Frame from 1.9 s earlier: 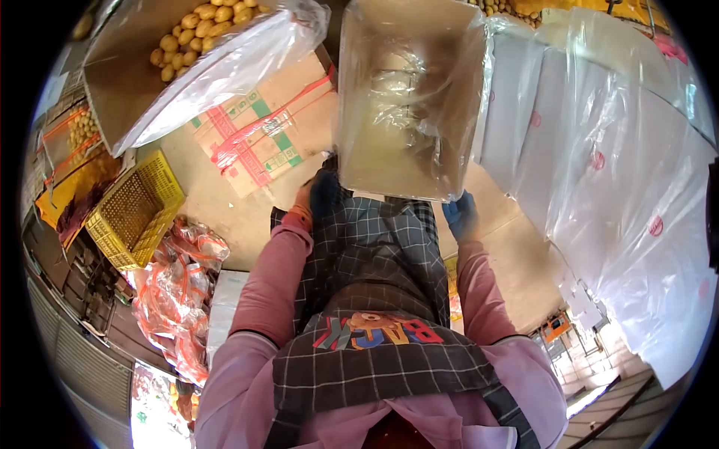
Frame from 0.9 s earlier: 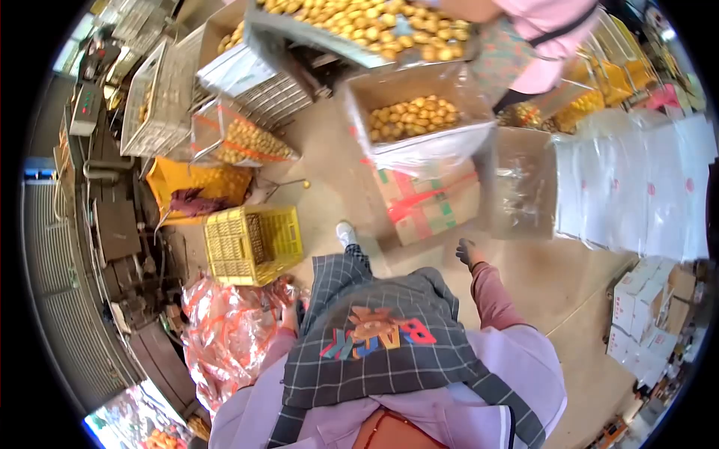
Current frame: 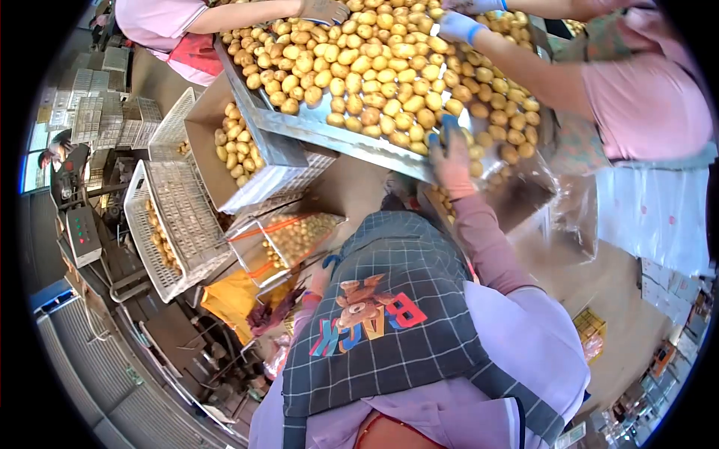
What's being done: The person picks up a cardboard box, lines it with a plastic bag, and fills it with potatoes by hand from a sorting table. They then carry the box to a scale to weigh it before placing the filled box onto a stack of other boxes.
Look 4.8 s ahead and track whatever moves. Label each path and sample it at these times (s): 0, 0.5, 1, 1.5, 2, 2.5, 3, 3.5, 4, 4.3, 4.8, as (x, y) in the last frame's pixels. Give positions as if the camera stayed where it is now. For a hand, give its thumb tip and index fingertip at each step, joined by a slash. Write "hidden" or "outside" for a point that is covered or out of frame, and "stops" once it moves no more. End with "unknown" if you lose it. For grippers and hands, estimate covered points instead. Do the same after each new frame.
handful of yellow potatoes: hidden hidden (321, 113) (308, 107) (307, 104) (310, 89) (309, 90) (305, 86) (320, 95) (222, 88) hidden
left hand: (334, 261)/(332, 255) (308, 125)/(314, 117) (328, 98)/(344, 103) (317, 96)/(334, 93) (302, 83)/(324, 90) (318, 98)/(320, 74) (312, 83)/(327, 74) (293, 69)/(325, 72) (308, 82)/(335, 85) (219, 89)/(224, 77) (150, 171)/(152, 169)
right hand: (434, 141)/(448, 122) (384, 104)/(392, 88) (363, 108)/(375, 97) (419, 92)/(431, 94) (298, 64)/(298, 43) (355, 38)/(347, 41) (331, 46)/(324, 51) (357, 58)/(348, 61) (315, 86)/(325, 57) (414, 104)/(427, 81) (364, 97)/(372, 73)

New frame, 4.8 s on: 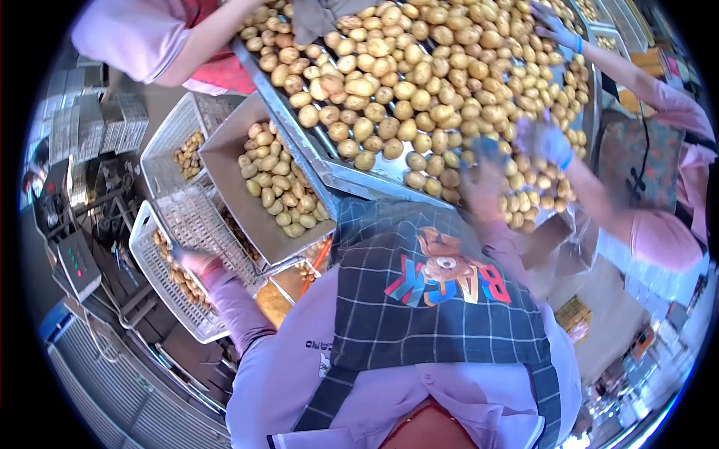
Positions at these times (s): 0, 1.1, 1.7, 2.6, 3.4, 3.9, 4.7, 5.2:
yellow potato: hidden hidden hidden (533, 121) (539, 139) (413, 168) hidden hidden
left hand: (177, 236)/(175, 227) (380, 145)/(364, 118) unknown
right hand: (462, 171)/(474, 147) (445, 170)/(454, 146) (447, 167)/(454, 145) (539, 131)/(538, 109) (531, 149)/(548, 119) (440, 162)/(442, 127) (518, 177)/(531, 164) (505, 171)/(518, 156)

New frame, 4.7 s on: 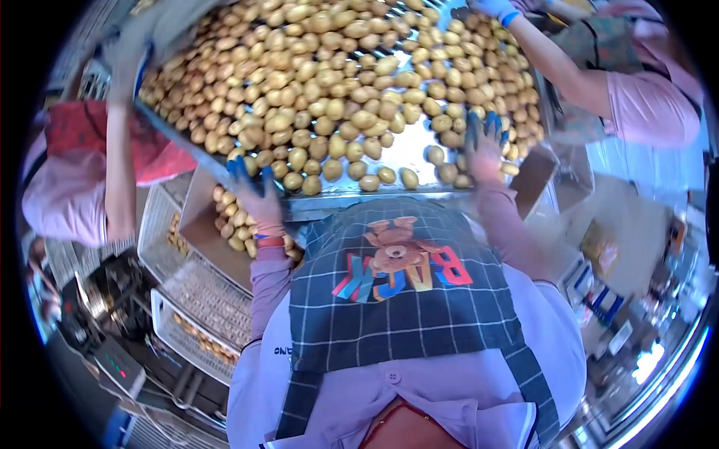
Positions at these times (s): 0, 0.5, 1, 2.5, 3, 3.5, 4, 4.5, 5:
handful of yellow potatoes: hidden hidden hidden hidden hidden hidden hidden (327, 175) (343, 173)
left hand: (266, 172)/(236, 161) (364, 177)/(364, 156) (281, 178)/(258, 162) (290, 154)/(267, 141) (310, 169)/(306, 150) (268, 189)/(257, 164) (336, 191)/(337, 174) (311, 161)/(330, 142) (318, 152)/(352, 145)
right hand: (465, 136)/(473, 117) (447, 136)/(453, 116) (439, 111)/(452, 92) (423, 81)/(425, 71) (385, 123)/(378, 109) (344, 133)/(336, 114) (422, 82)/(421, 67) (338, 141)/(335, 113) (429, 81)/(425, 70)

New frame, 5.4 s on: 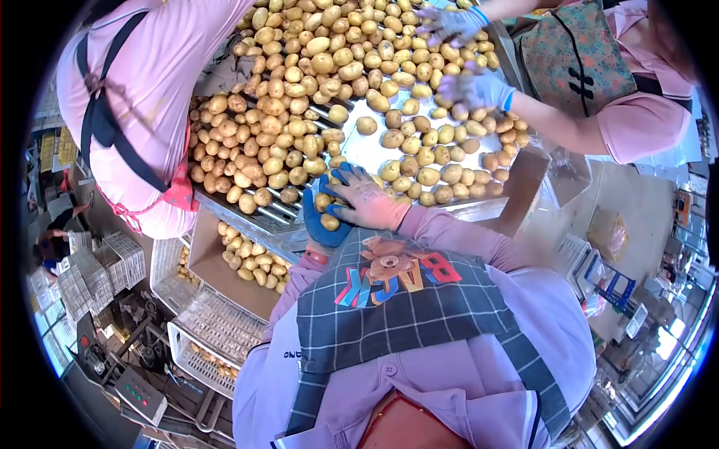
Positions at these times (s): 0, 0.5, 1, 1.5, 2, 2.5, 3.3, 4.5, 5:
handful of yellow potatoes: (328, 211) (319, 216) (304, 250) (223, 388) hidden hidden hidden hidden hidden
handful of yellow potatoes: hidden hidden hidden hidden hidden hidden (314, 231) (273, 210) (259, 280)
left hand: (304, 189)/(329, 170) (299, 209)/(313, 189) (278, 242)/(295, 221) (221, 398)/(215, 384) (315, 194)/(282, 182) (282, 157)/(254, 148) (314, 212)/(320, 203) (266, 194)/(266, 183) (265, 274)/(255, 266)
right hand: (341, 201)/(331, 181) (332, 163)/(325, 142) (301, 244)/(286, 228) (320, 231)/(311, 225) (365, 214)/(345, 198) (329, 137)/(323, 125) (394, 146)/(380, 133) (389, 152)/(393, 134) (322, 227)/(307, 210)

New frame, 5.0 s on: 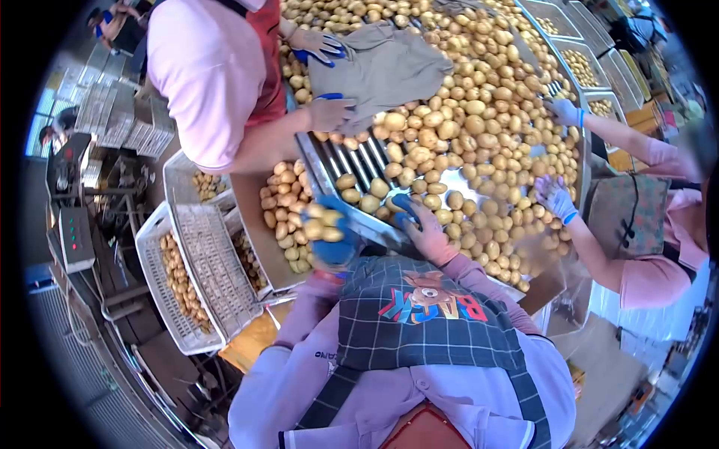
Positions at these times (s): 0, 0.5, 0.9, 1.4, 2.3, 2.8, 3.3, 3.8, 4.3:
handful of yellow potatoes: hidden hidden hidden hidden (396, 199) (257, 233) (170, 256) hidden hidden
left hand: (332, 223)/(330, 209) (197, 263)/(199, 252) (422, 195)/(412, 166) (401, 143)/(395, 132) (403, 197)/(406, 183) (412, 195)/(428, 188) (166, 249)/(165, 243) (301, 207)/(279, 194) (399, 201)/(386, 175)
right hand: (403, 221)/(401, 200) (441, 234)/(439, 211) (464, 230)/(473, 210) (479, 254)/(486, 243) (417, 190)/(422, 175) (411, 204)/(426, 174) (418, 212)/(420, 198) (457, 263)/(453, 243) (485, 270)/(495, 255)

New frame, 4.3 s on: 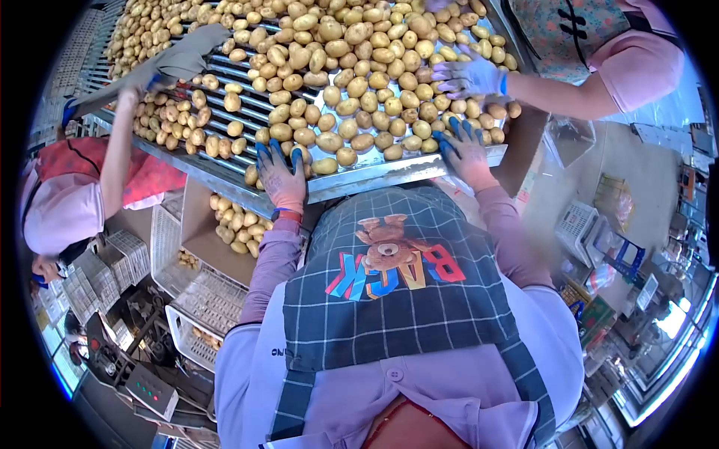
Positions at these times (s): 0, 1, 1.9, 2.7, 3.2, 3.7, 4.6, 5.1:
left hand: (299, 154)/(271, 143) (296, 157)/(274, 143) (286, 161)/(262, 152) (281, 165)/(293, 147) (265, 202)/(276, 185) (166, 334)/(166, 310) (254, 191)/(233, 186) (306, 160)/(280, 147)
right hand: (439, 150)/(440, 129) (392, 93)/(394, 79) (382, 70)/(384, 64) (357, 106)/(356, 84) (284, 203)/(256, 175) (283, 223)/(270, 222) (389, 177)/(374, 156) (440, 152)/(440, 127)

